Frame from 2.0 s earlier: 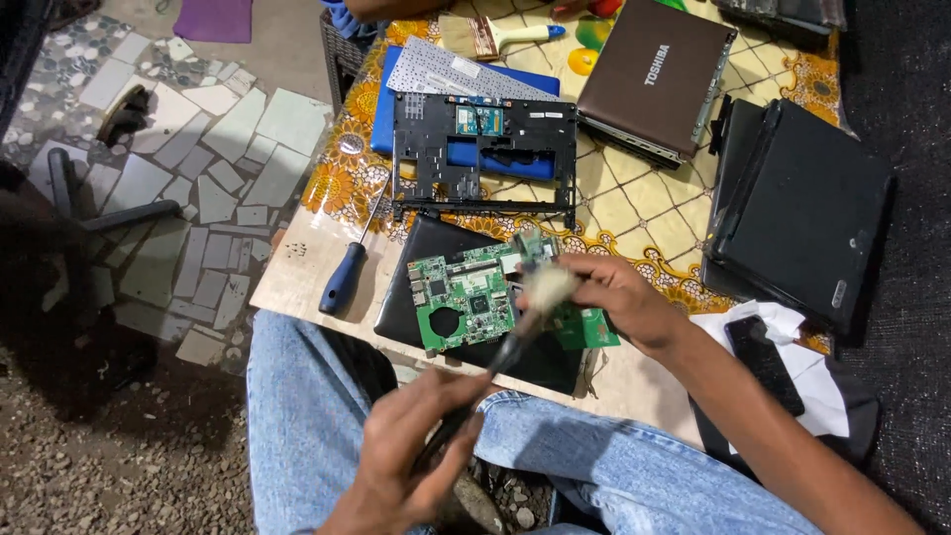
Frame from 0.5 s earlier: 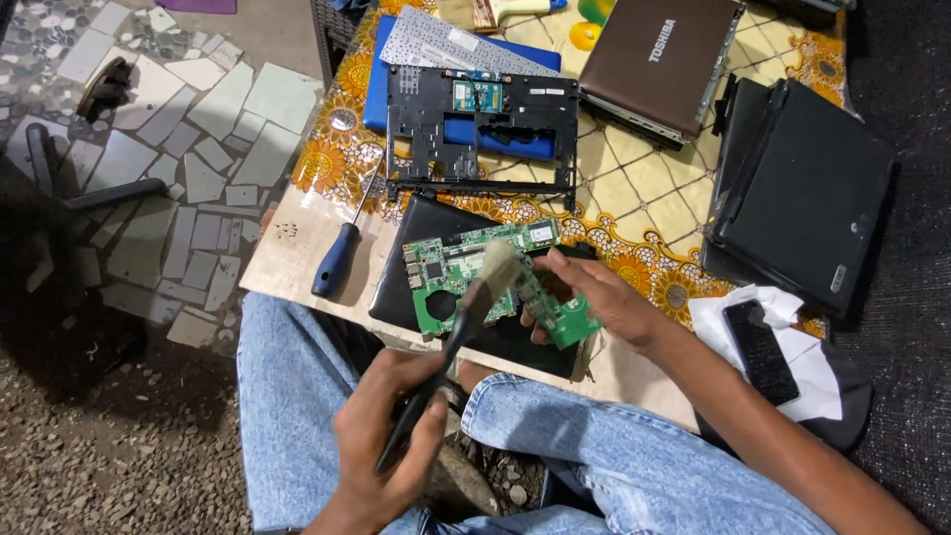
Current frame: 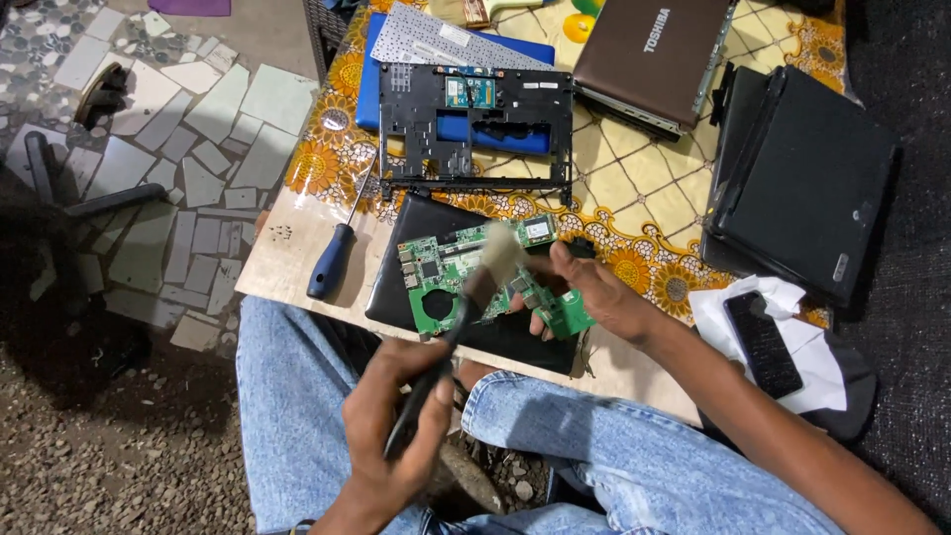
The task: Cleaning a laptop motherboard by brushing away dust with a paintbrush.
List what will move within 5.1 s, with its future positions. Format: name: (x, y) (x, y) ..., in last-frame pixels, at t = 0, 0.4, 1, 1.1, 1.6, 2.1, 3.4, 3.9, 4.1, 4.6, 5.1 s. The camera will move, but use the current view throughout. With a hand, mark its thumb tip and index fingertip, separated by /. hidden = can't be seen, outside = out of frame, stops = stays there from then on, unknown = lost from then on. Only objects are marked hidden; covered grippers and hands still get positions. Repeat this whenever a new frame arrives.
black-handled paintbrush: (453, 339) (466, 334) (466, 337) (476, 340) (523, 379) (500, 343) hidden hidden hidden hidden hidden
small L-shaped green circuit board: (547, 302) (549, 299) (551, 293) (557, 298) (551, 281) (561, 290) (526, 269) (506, 267) stops
left hand: (453, 392)/(455, 359) (460, 383)/(457, 357) (465, 395)/(465, 361) (470, 392)/(468, 362) (509, 418)/(518, 393) (499, 400)/(506, 368) (526, 325)/(531, 326) (539, 310)/(537, 335) (535, 308)/(535, 330) (535, 306)/(537, 324) (536, 306)/(538, 322)
right hand: (561, 247)/(512, 276) (564, 242)/(505, 261) (587, 230)/(510, 257) (591, 227)/(510, 259) (608, 215)/(527, 243) (600, 219)/(517, 245) (597, 218)/(502, 221) (561, 245)/(485, 235) (555, 254)/(487, 230) (560, 251)/(485, 232) (567, 244)/(491, 225)

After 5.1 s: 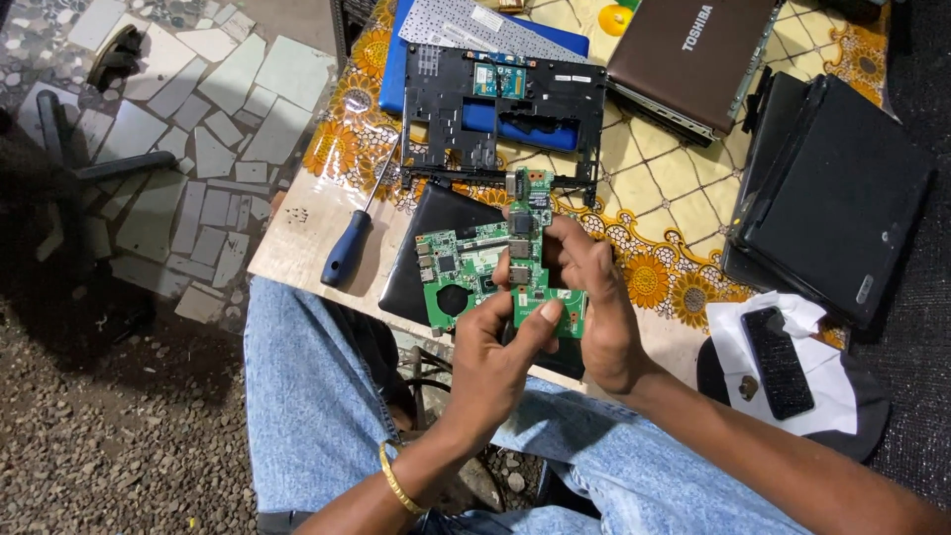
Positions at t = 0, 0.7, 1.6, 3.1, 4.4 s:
black-handled paintbrush: hidden hidden (438, 340) (320, 225) (336, 224)
small L-shaped green circuit board: (530, 266) (529, 262) (525, 273) (560, 251) (580, 258)
blue-handled screwdriver: (355, 229) (355, 229) (355, 229) (355, 229) (346, 331)
left hand: (554, 312)/(553, 327) (547, 302)/(547, 328) (339, 298)/(359, 284) (324, 242)/(312, 215) (344, 367)/(337, 344)
right hand: (598, 253)/(515, 225) (584, 260)/(515, 217) (510, 293)/(513, 242) (551, 242)/(545, 224) (618, 220)/(576, 230)

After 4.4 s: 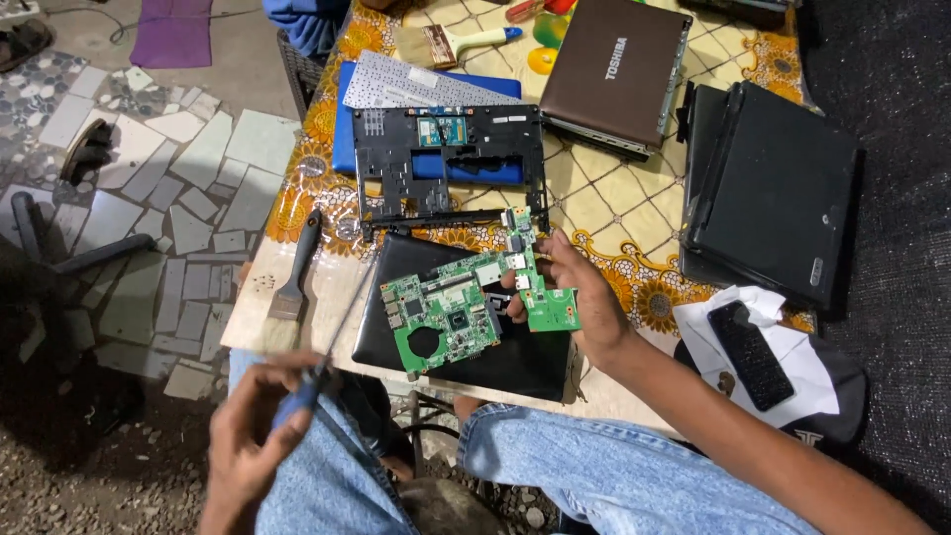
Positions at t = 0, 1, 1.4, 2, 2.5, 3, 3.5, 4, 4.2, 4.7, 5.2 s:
black-handled paintbrush: (299, 270) (299, 270) (299, 270) (299, 270) (299, 270) (299, 270) (299, 270) (299, 270) (301, 265) (269, 275) (484, 375)
small L-shaped green circuit board: (533, 278) (529, 273) (537, 264) (542, 265) (540, 269) (536, 263) (537, 266) (535, 269) (535, 270) (525, 274) (499, 282)
blue-handled screwdriver: (314, 379) (490, 419) (489, 424) (490, 421) (486, 418) (478, 422) (327, 341) (335, 276) stops
left hand: (320, 415)/(312, 393) (476, 473)/(492, 409) (483, 475)/(494, 410) (487, 477)/(500, 409) (487, 464)/(499, 399) (480, 466)/(492, 402) (351, 364)/(328, 318) (346, 317)/(320, 276) (327, 281)/(299, 253) (279, 270)/(268, 267) (504, 378)/(490, 384)
right hand: (561, 238)/(528, 252) (597, 222)/(508, 238) (593, 233)/(524, 229) (598, 229)/(530, 232) (583, 240)/(521, 241) (598, 224)/(529, 227) (593, 225)/(528, 229) (584, 221)/(530, 235) (584, 220)/(527, 234) (580, 223)/(517, 232) (559, 239)/(490, 235)

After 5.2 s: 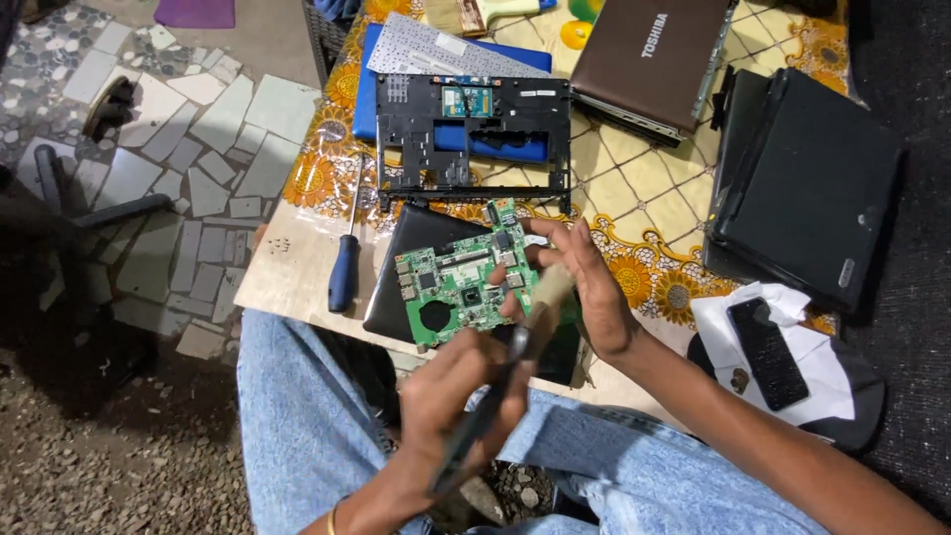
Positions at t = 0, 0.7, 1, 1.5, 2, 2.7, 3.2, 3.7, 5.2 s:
black-handled paintbrush: (508, 369) (487, 377) (479, 365) (496, 373) (532, 342) (560, 326) (532, 328) (444, 272) (475, 325)
small L-shaped green circuit board: (519, 267) (513, 271) (545, 249) (551, 251) (556, 244) (586, 218) (579, 225) (534, 272) (542, 288)
left hand: (519, 367)/(504, 373) (496, 376)/(489, 380) (487, 364)/(469, 376) (505, 372)/(493, 380) (533, 344)/(537, 336) (575, 318)/(581, 309) (519, 334)/(535, 330) (462, 303)/(464, 271) (479, 335)/(466, 323)
right hand: (585, 226)/(511, 218) (573, 237)/(502, 228) (594, 213)/(538, 209) (599, 205)/(544, 212) (607, 200)/(549, 208) (658, 183)/(590, 186) (649, 186)/(575, 191) (592, 217)/(517, 248) (559, 236)/(504, 256)

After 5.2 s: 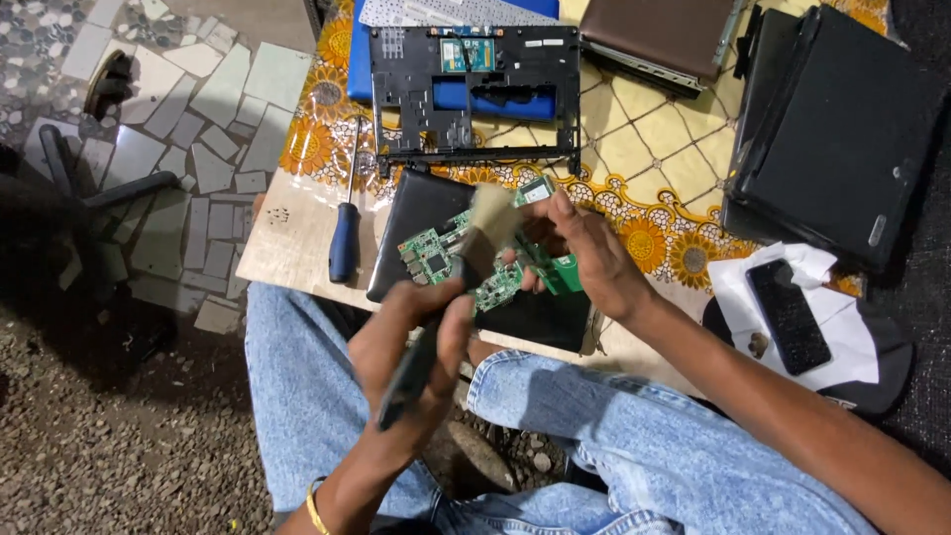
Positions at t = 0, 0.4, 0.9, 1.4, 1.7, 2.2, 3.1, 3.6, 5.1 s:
black-handled paintbrush: (450, 297) (457, 306) (452, 305) (440, 319) (404, 321) (421, 350) (435, 344) (460, 415) (392, 317)
small L-shaped green circuit board: (542, 260) (548, 266) (547, 270) (551, 282) (543, 274) (558, 291) (553, 291) (545, 272) (537, 249)
left hand: (475, 311)/(460, 298) (484, 318)/(470, 309) (479, 325)/(467, 316) (443, 338)/(446, 334) (408, 335)/(407, 333) (420, 360)/(418, 364) (449, 366)/(445, 360) (468, 420)/(468, 430) (417, 343)/(408, 323)
right hand: (558, 204)/(503, 229) (558, 202)/(507, 227) (558, 210)/(504, 232) (545, 236)/(519, 230) (543, 247)/(521, 237) (536, 259)/(523, 249) (536, 257)/(520, 248) (536, 258)/(523, 251) (546, 236)/(511, 241)

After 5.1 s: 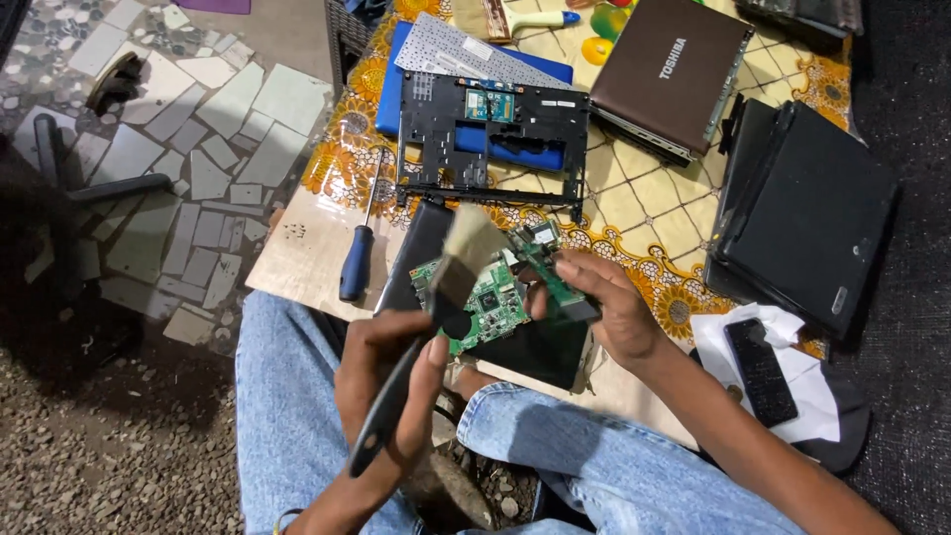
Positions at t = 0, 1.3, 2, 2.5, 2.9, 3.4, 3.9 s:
black-handled paintbrush: (426, 330) (510, 375) (500, 373) (480, 350) (437, 330) (514, 379) (523, 380)
small L-shaped green circuit board: (554, 281) (530, 277) (526, 285) (553, 307) (551, 294) (548, 286) (554, 268)
left hand: (449, 356)/(440, 337) (508, 384)/(508, 370) (502, 392)/(502, 385) (485, 367)/(482, 355) (450, 341)/(450, 333) (516, 383)/(515, 382) (525, 395)/(523, 392)
right hand: (564, 270)/(530, 272) (598, 241)/(507, 279) (583, 243)/(508, 288) (580, 245)/(529, 273) (560, 255)/(529, 288) (577, 243)/(517, 285) (580, 238)/(527, 272)

